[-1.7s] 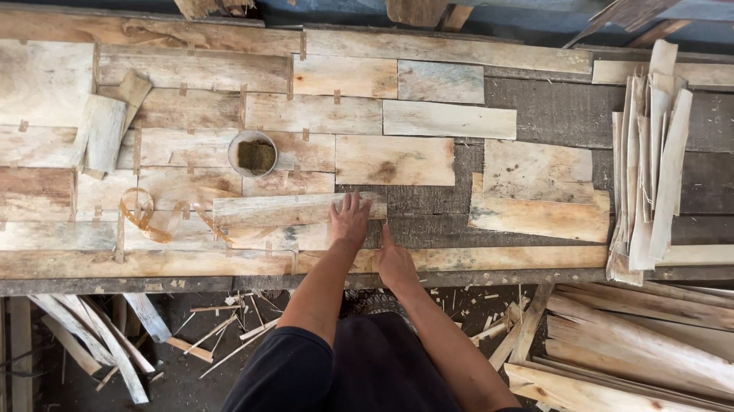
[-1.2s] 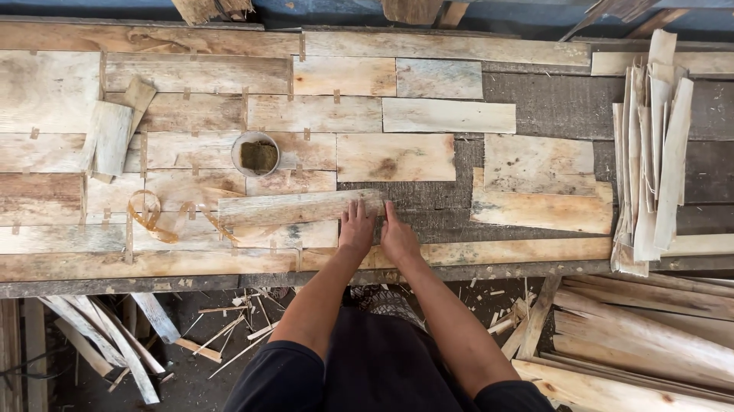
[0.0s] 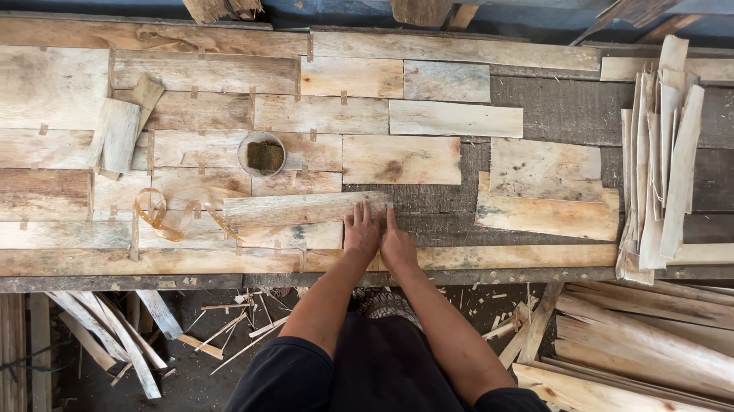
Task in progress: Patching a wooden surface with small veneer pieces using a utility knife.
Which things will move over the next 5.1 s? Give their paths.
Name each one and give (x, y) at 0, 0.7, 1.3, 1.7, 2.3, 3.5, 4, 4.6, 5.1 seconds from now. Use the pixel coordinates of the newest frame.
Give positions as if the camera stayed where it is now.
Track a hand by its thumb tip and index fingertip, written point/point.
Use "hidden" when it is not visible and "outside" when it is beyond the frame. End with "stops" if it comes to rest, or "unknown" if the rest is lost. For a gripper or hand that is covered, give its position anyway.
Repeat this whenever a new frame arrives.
red utility knife: (387, 215) (390, 235) (390, 213) (389, 212) (387, 218) (388, 237) (388, 207) (386, 225) (405, 223)
left hand: (373, 237)/(378, 208) (375, 233)/(379, 207) (375, 234)/(380, 208) (375, 234)/(379, 208) (378, 234)/(379, 206) (374, 235)/(379, 208) (373, 234)/(379, 209) (373, 236)/(378, 208) (359, 225)/(369, 203)
right hand: (385, 232)/(394, 205) (389, 251)/(398, 224) (389, 222)/(399, 201) (388, 221)/(398, 200) (385, 232)/(395, 210) (385, 252)/(395, 228) (387, 216)/(395, 194) (384, 242)/(393, 215) (395, 235)/(407, 235)

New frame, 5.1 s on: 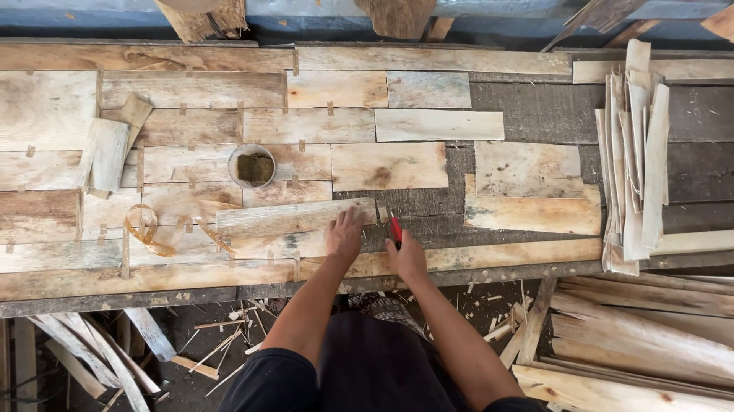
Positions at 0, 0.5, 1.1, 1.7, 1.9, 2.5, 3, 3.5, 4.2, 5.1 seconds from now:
long pale veneer strip: (296, 219) (299, 220) (311, 234) (361, 238) (375, 237) (405, 213) (408, 213) (408, 209) stops
red utility knife: (396, 228) (389, 203) (392, 249) (385, 237) (372, 231) (389, 206) stops
left hand: (352, 233)/(361, 211) (350, 228)/(343, 192) (361, 209)/(345, 179) (336, 213)/(336, 216) (341, 222)/(343, 223) (349, 224)/(348, 223) (335, 236)/(327, 215) stops
right hand: (387, 240)/(399, 239) (384, 217)/(394, 212) (390, 273)/(388, 271) (366, 256)/(387, 243) (363, 258)/(382, 233) (393, 229)/(398, 194) (401, 229)/(398, 196) (403, 225)/(399, 192) stops

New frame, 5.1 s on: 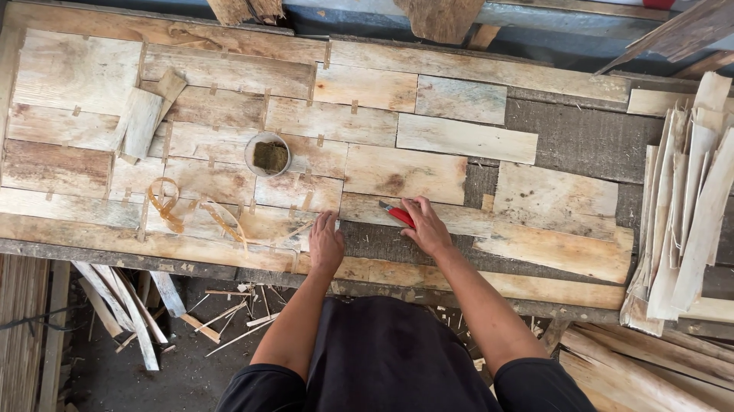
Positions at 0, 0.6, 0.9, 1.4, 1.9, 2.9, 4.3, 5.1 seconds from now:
red utility knife: (399, 214) (365, 229) (362, 225) (362, 225) (349, 229) (331, 231) (328, 226) (332, 224)
left hand: (338, 230)/(335, 213) (326, 233)/(334, 219) (322, 234)/(333, 216) (323, 224)/(338, 207) (325, 220)/(340, 207) (324, 219)/(340, 207) (327, 214)/(339, 207) (328, 214)/(340, 206)
right hand: (401, 235)/(404, 199) (362, 238)/(369, 222) (358, 234)/(368, 221) (359, 235)/(368, 220) (346, 236)/(358, 219) (328, 242)/(340, 225) (328, 246)/(338, 220) (327, 240)/(341, 220)

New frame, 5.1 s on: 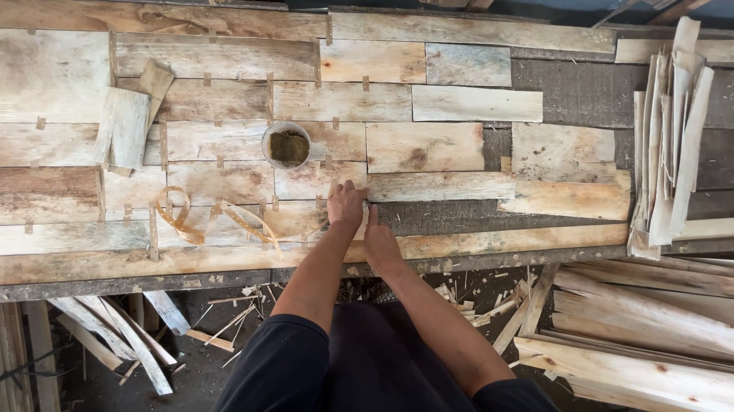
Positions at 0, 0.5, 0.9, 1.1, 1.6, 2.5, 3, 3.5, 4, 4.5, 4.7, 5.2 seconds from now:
long pale veneer strip: (442, 187) (442, 187) (442, 187) (442, 187) (442, 187) (444, 190) (444, 190) (448, 195) stops
red utility knife: (369, 212) (368, 213) (370, 214) (374, 221) (400, 210) (397, 189) (400, 186) (401, 191) stops
right hand: (369, 228)/(377, 206) (373, 235)/(377, 207) (371, 230)/(378, 207) (372, 235)/(381, 214) (394, 221)/(404, 224) (400, 209)/(411, 179) (405, 211)/(413, 178) (408, 214)/(408, 181) stops

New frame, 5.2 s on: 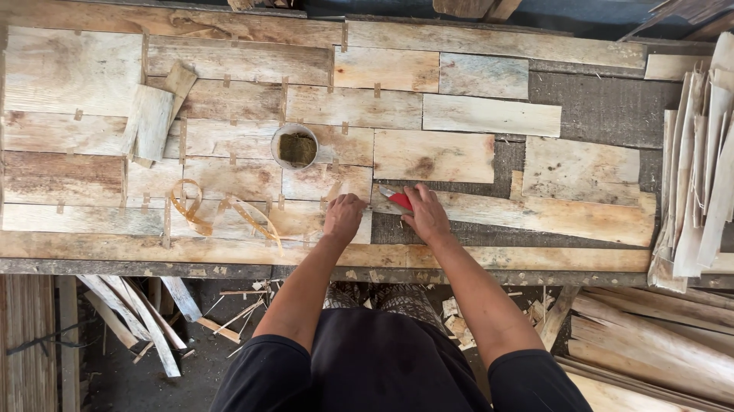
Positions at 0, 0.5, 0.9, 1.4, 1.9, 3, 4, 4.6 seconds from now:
red utility knife: (398, 199) (395, 197) (395, 198) (391, 210) (376, 221) stops
left hand: (359, 211)/(366, 207) (358, 217)/(369, 204) (357, 218)/(370, 210) (356, 226)/(366, 207) stops
right hand: (403, 220)/(407, 188) (405, 221)/(404, 186) (406, 222)/(404, 187) (390, 219)/(398, 201) (374, 232)/(385, 210) (364, 235)/(380, 213) stops

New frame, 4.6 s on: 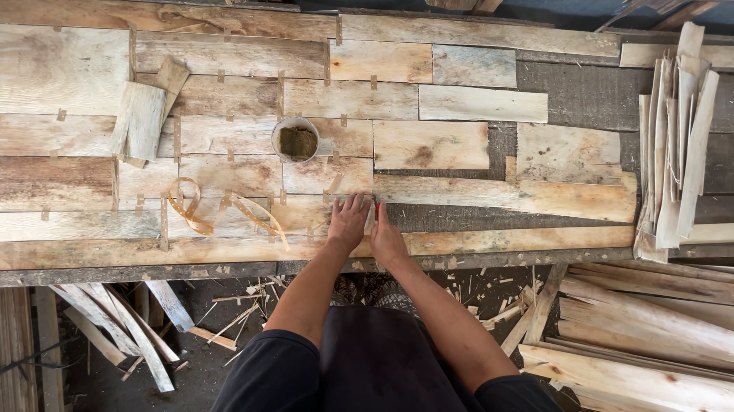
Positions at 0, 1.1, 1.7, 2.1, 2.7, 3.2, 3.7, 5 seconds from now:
red utility knife: (377, 211) (374, 210) (375, 211) (390, 211) (398, 200) (396, 198) stops
right hand: (374, 222)/(387, 200) (370, 224)/(384, 199) (369, 227)/(385, 201) (394, 222)/(395, 215) (401, 202)/(403, 202) (401, 200)/(395, 199) stops

